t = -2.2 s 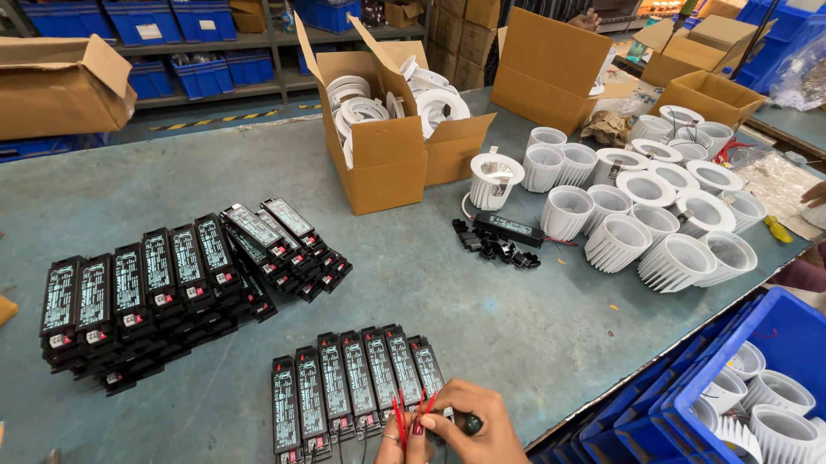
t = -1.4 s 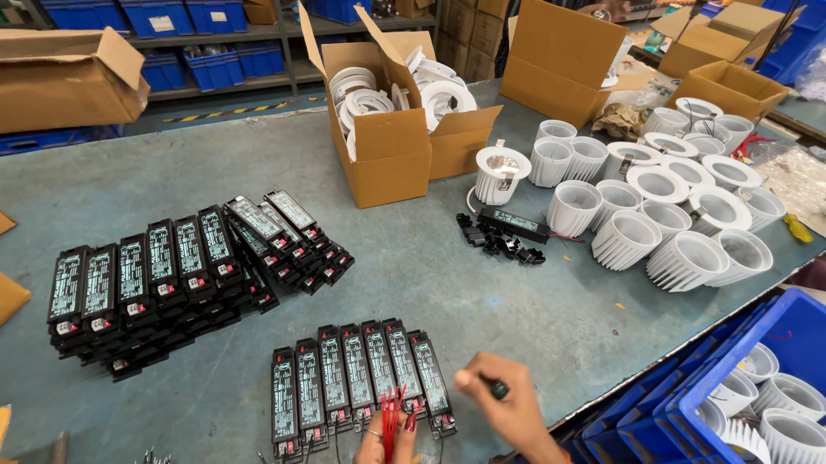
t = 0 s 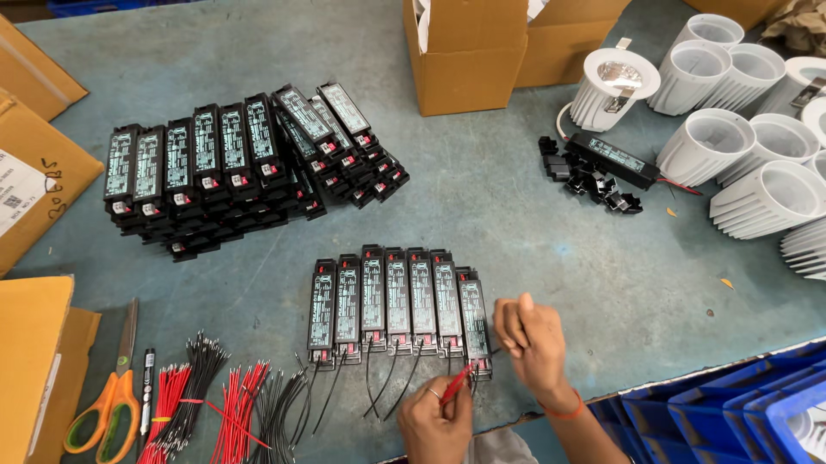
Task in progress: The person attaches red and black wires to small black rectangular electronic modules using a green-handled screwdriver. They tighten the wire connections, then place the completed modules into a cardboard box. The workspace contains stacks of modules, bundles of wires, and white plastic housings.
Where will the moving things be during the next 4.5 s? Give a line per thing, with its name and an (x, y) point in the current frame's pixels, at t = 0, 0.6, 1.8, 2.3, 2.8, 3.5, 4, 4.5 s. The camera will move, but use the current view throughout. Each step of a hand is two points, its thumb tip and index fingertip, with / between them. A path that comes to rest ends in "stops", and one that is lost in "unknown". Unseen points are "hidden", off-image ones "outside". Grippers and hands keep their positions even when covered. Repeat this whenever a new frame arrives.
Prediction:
green-handled screwdriver: (506, 345) (490, 356) (476, 360) (476, 357) (473, 358) (475, 352) (480, 356) (479, 327)
small bunch of red wires: (456, 384) (479, 393) (502, 394) (502, 393) (503, 390) (457, 388) (393, 368) (424, 354)
left hand: (463, 384)/(459, 387) (477, 389)/(471, 384) (481, 400)/(476, 378) (481, 401)/(476, 375) (481, 395)/(477, 373) (445, 401)/(444, 381) (396, 380)/(397, 375) (433, 356)/(428, 352)
right hand: (535, 297)/(528, 345) (511, 317)/(525, 360) (500, 312)/(521, 357) (501, 313)/(521, 356) (490, 315)/(517, 355) (493, 313)/(518, 351) (499, 319)/(525, 358) (510, 279)/(523, 325)

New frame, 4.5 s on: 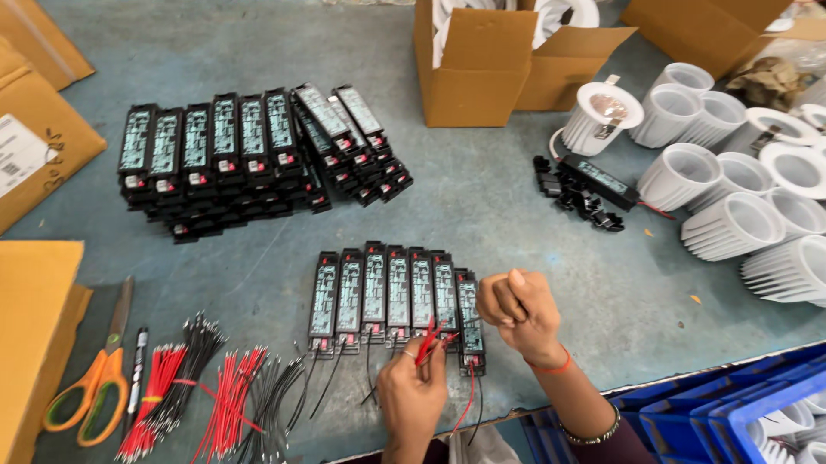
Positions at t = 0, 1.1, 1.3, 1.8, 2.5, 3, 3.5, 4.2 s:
green-handled screwdriver: (488, 317) (460, 326) (460, 326) (453, 324) stops
small bunch of red wires: (427, 344) (465, 362) (465, 359) (469, 357) (466, 356) (453, 360) (460, 362) (471, 355)
left hand: (436, 347)/(431, 343) (449, 359)/(445, 352) (450, 357)/(446, 350) (452, 361)/(447, 341) (449, 361)/(444, 341) (440, 364)/(440, 349) (442, 369)/(440, 352) (451, 362)/(447, 342)
right hand: (521, 273)/(528, 318) (481, 283)/(497, 323) (477, 286)/(494, 324) (470, 285)/(493, 322) (464, 293)/(490, 325) (470, 288)/(494, 323) stops

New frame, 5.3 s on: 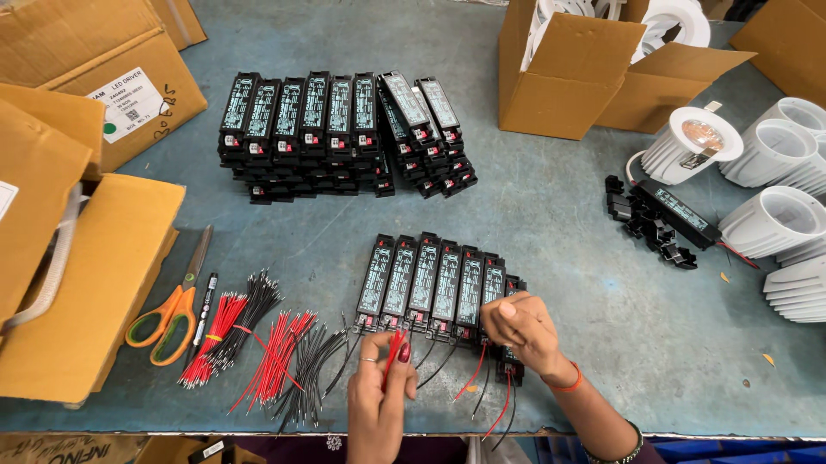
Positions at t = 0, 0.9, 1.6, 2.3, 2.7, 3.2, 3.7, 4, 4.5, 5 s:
green-handled screwdriver: (490, 335) (481, 329) (470, 324) (466, 329) (463, 325) (463, 322) (447, 316) (441, 316) stops
small bunch of red wires: (394, 351) (456, 351) (450, 341) (450, 343) (382, 336) (399, 341) (425, 336) (424, 336) (428, 336) (419, 330)
left hand: (399, 356)/(401, 349) (451, 354)/(449, 349) (456, 342)/(451, 349) (455, 342)/(453, 345) (388, 346)/(390, 336) (405, 337)/(407, 338) (431, 341)/(424, 347) (431, 340)/(425, 347) (435, 338)/(430, 344) (413, 341)/(421, 339)
right hand: (508, 306)/(529, 339) (506, 291)/(519, 330) (486, 288)/(502, 325) (481, 299)/(500, 331) (476, 295)/(497, 325) (479, 290)/(497, 326) (466, 283)/(482, 320) (456, 284)/(474, 319) (452, 289)/(472, 322) (452, 290)/(473, 321)

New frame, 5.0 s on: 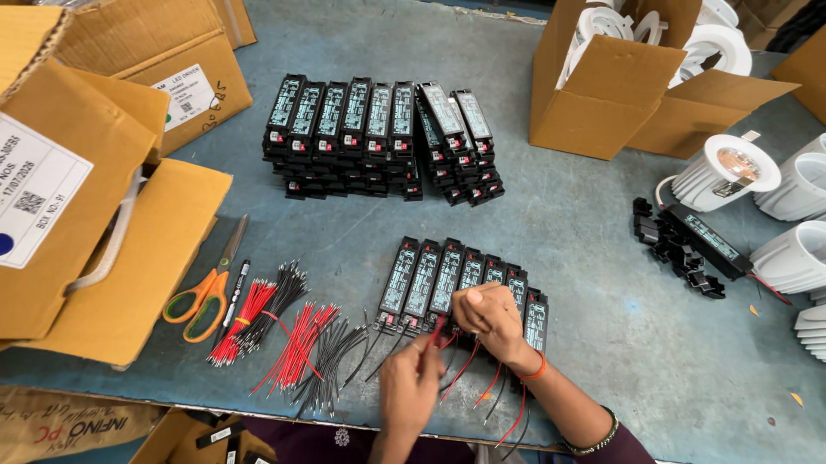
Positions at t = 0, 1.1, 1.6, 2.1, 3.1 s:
green-handled screwdriver: (461, 325) (443, 312) (439, 313) (437, 313) (423, 307)
small bunch of red wires: (438, 333) (424, 332) (426, 333) (431, 331) (392, 339)
left hand: (431, 343)/(439, 342) (426, 337)/(421, 329) (428, 334)/(424, 326) (434, 333)/(430, 323) (398, 334)/(397, 333)
right hand: (476, 294)/(493, 327) (459, 273)/(474, 310) (452, 275)/(469, 309) (450, 280)/(469, 311) (438, 269)/(455, 305)

